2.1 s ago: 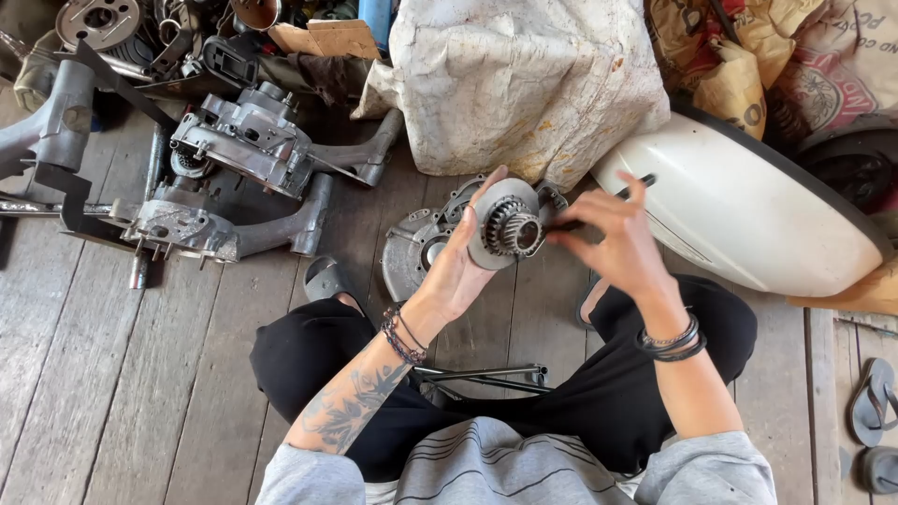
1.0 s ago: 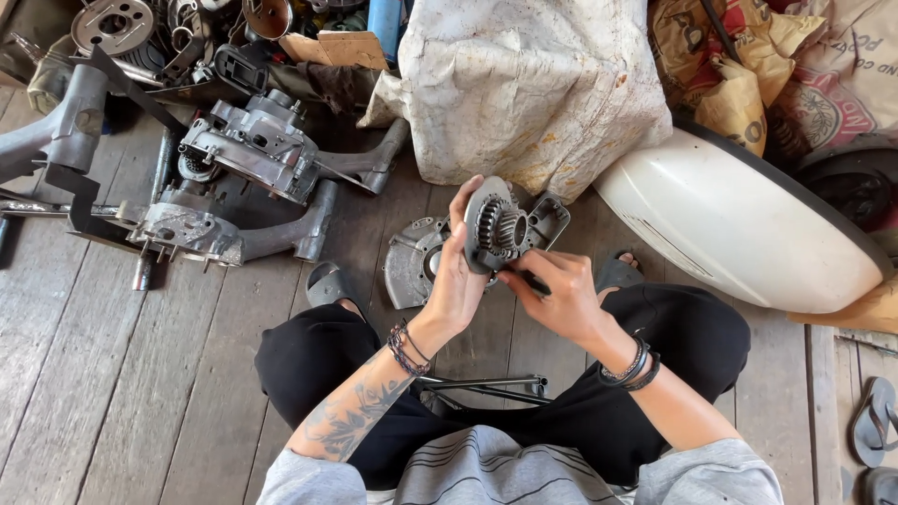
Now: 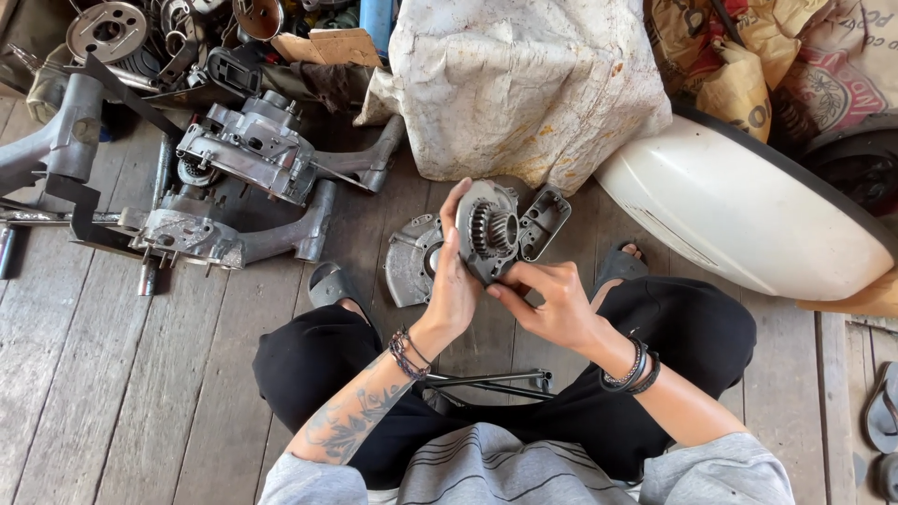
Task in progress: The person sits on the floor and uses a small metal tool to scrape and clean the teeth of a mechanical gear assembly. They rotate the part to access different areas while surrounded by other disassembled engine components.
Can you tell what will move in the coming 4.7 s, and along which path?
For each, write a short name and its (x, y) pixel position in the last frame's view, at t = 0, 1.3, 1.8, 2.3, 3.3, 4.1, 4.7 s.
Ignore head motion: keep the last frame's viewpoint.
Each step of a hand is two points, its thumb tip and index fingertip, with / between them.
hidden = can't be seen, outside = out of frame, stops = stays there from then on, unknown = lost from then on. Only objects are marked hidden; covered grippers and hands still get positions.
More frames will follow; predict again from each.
metal clutch gear with disc plate: (488, 230) (507, 249) (510, 266) (505, 273) (499, 261) (478, 235) (488, 241)
flat dark metal scraper: (516, 288) (569, 222) (574, 223) (576, 218) (578, 216) (585, 247) (593, 226)
left hand: (451, 231)/(466, 183) (488, 211)/(508, 211) (487, 228)/(497, 243) (476, 222)/(493, 240) (489, 221)/(508, 241) (436, 200)/(444, 216) (462, 209)/(467, 223)
right hand: (495, 284)/(503, 291) (541, 224)/(546, 216) (526, 239)/(546, 227) (526, 229)/(548, 219) (532, 220)/(549, 216) (539, 271)/(556, 260) (530, 251)/(552, 239)

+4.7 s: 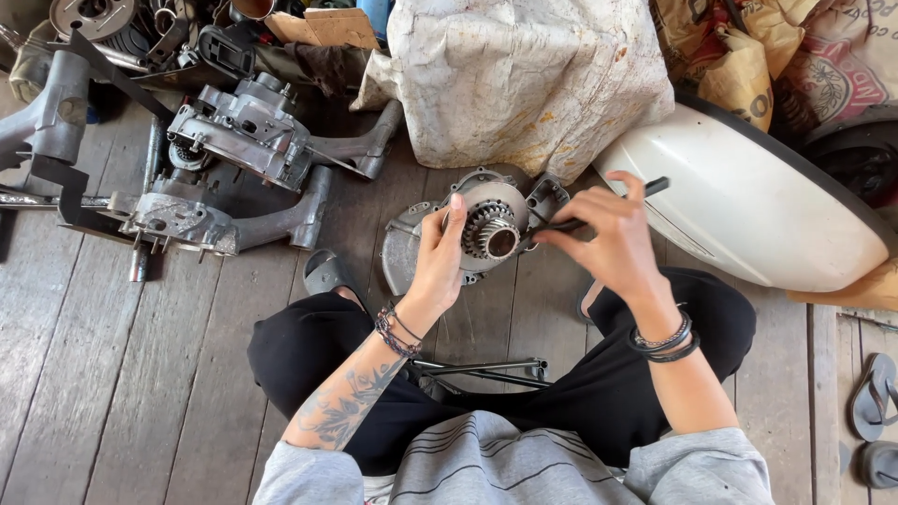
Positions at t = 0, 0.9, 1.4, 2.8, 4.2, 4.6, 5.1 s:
metal clutch gear with disc plate: (490, 227) (491, 229) (492, 229) (490, 221) (487, 215) (481, 210) (480, 211)
flat dark metal scraper: (596, 212) (588, 217) (579, 224) (579, 221) (550, 237) (549, 235) (531, 259)
left hand: (464, 194)/(467, 208) (461, 197)/(464, 212) (466, 195)/(467, 211) (446, 194)/(462, 206) (434, 208)/(457, 190) (427, 193)/(465, 173) (436, 197)/(466, 166)
right hand: (532, 237)/(555, 225) (521, 249)/(547, 232) (517, 258)/(541, 241) (529, 240)/(553, 227) (505, 257)/(527, 244) (507, 249)/(529, 235) (496, 258)/(516, 262)

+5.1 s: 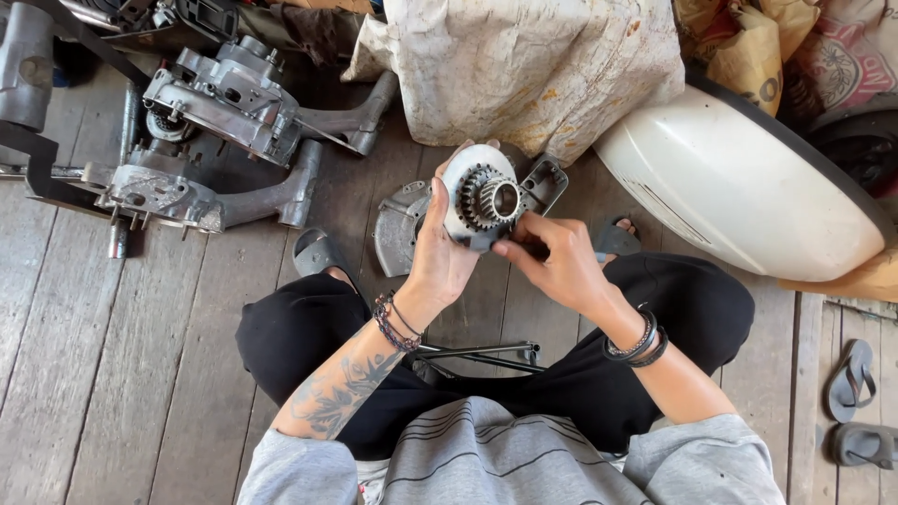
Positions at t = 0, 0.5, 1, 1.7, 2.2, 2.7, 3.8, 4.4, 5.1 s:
metal clutch gear with disc plate: (483, 196) (485, 201) (483, 202) (481, 201) (484, 202) (492, 215) (482, 208) (492, 220) (519, 258)
flat dark metal scraper: (533, 247) (525, 255) (532, 254) (534, 248) (537, 247) (556, 245) (613, 184) (563, 212) (585, 235)
left hand: (436, 181)/(468, 148) (436, 185)/(468, 142) (445, 187)/(469, 144) (440, 188)/(465, 143) (442, 187)/(469, 143) (469, 165)/(475, 168) (446, 173)/(483, 159) (490, 182)/(497, 183) (528, 220)/(500, 237)
right hand: (497, 246)/(517, 250) (492, 249)/(512, 255) (492, 252)/(514, 254) (500, 246)/(521, 249) (500, 245)/(522, 247) (512, 252)/(535, 247) (598, 174)/(607, 190) (525, 204)/(532, 207) (545, 224)/(535, 233)

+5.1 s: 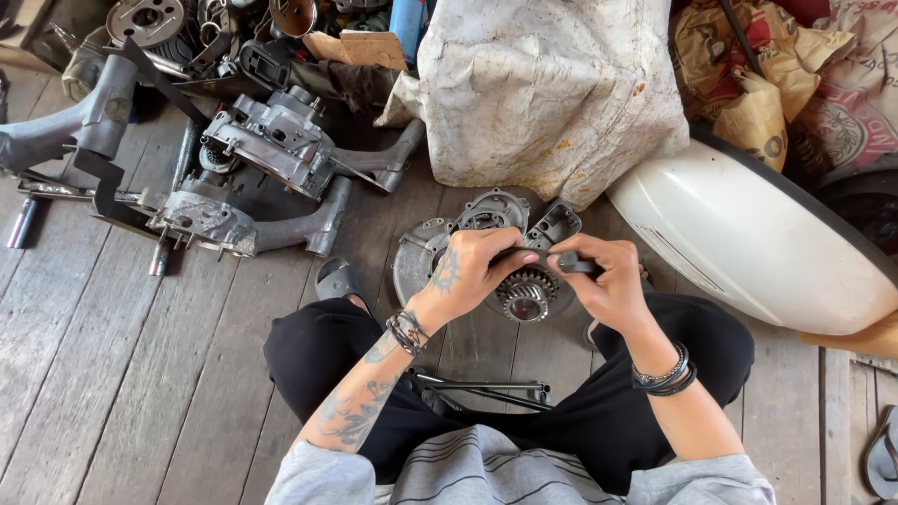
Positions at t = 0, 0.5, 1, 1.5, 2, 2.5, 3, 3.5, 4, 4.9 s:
metal clutch gear with disc plate: (528, 285) (560, 248) (564, 244) (564, 237) (516, 229) (520, 238) (522, 244) (526, 257) stops
flat dark metal scraper: (589, 267) (635, 221) (637, 216) (632, 212) (577, 232) (584, 241) (590, 241) (593, 239) stops
left hand: (536, 249)/(510, 264) (529, 249)/(511, 267) (532, 283)/(526, 246) (546, 291)/(534, 254) (524, 255)/(512, 205) (526, 263)/(515, 213) (524, 267)/(518, 221) (535, 282)/(538, 236) (540, 287)/(536, 234) (533, 290)/(529, 239)
right hand: (553, 255)/(543, 263) (597, 209)/(584, 222) (604, 203)/(597, 218) (597, 202)/(590, 216) (550, 232)/(557, 218) (566, 234)/(572, 229) (567, 234)/(573, 230) (559, 245)/(567, 236) (557, 241)/(566, 231) (551, 246)/(559, 235)

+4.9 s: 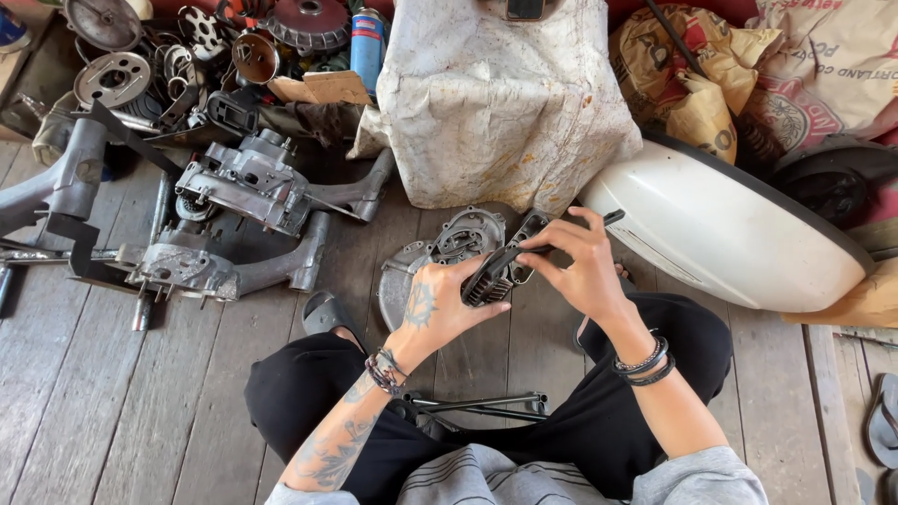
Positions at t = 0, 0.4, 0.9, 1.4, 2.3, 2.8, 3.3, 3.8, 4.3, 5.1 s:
metal clutch gear with disc plate: (490, 276) (488, 278) (482, 272) (476, 257) (479, 260) (476, 260) (484, 273) (491, 281) (494, 282) (449, 236)
flat dark metal scraper: (558, 243) (548, 246) (554, 240) (544, 257) (549, 250) (540, 253) (547, 255) (545, 259) (545, 265) (541, 266)
left hand: (504, 304)/(495, 254) (505, 305)/(497, 256) (492, 299)/(489, 248) (485, 281)/(470, 242) (492, 285)/(473, 247) (490, 283)/(472, 248) (494, 299)/(482, 261) (503, 307)/(494, 265) (505, 311)/(494, 267) (460, 252)/(441, 223)
right hand: (517, 259)/(523, 248) (509, 265)/(513, 253) (524, 250)/(533, 238) (526, 253)/(524, 251) (528, 242)/(532, 242) (519, 249)/(525, 251) (525, 250)/(531, 249) (519, 260)/(523, 254) stops

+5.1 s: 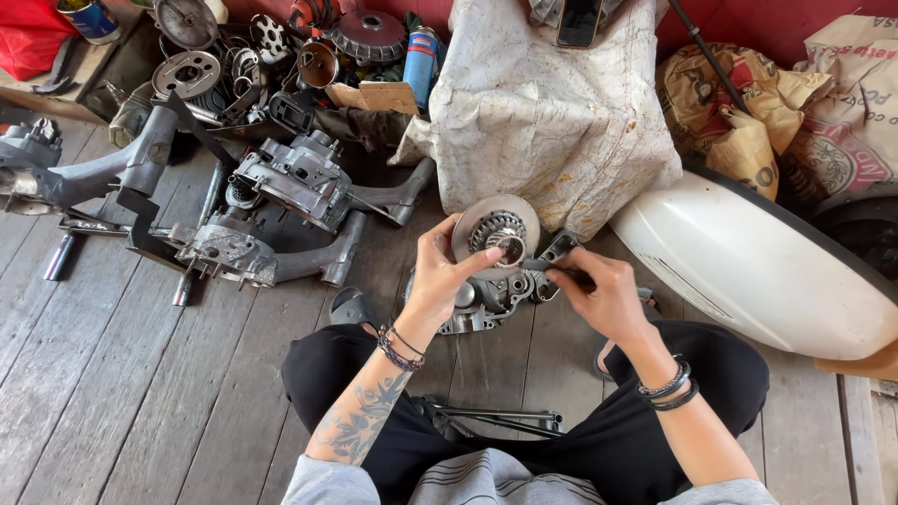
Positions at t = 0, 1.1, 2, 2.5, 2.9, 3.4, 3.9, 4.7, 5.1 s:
metal clutch gear with disc plate: (497, 237) (512, 254) (513, 249) (513, 254) (505, 248) (510, 259) (516, 268) (527, 281) (531, 282)
flat dark metal scraper: (578, 278) (606, 254) (590, 263) (592, 259) (609, 249) (580, 262) (584, 262) (590, 260) (579, 268)
left hand: (506, 252)/(490, 224) (525, 272)/(508, 243) (515, 267)/(495, 236) (517, 279)/(507, 241) (516, 275)/(499, 237) (484, 234)/(496, 232) (490, 242)/(503, 255) (507, 259)/(534, 263) (514, 269)/(539, 269)
right hand: (551, 272)/(555, 270) (538, 289)/(571, 267) (554, 316)/(565, 280) (534, 293)/(567, 263) (550, 269)/(580, 251) (555, 261)/(554, 252) (563, 249)/(562, 260) (558, 258)/(570, 264) (542, 276)/(557, 274)

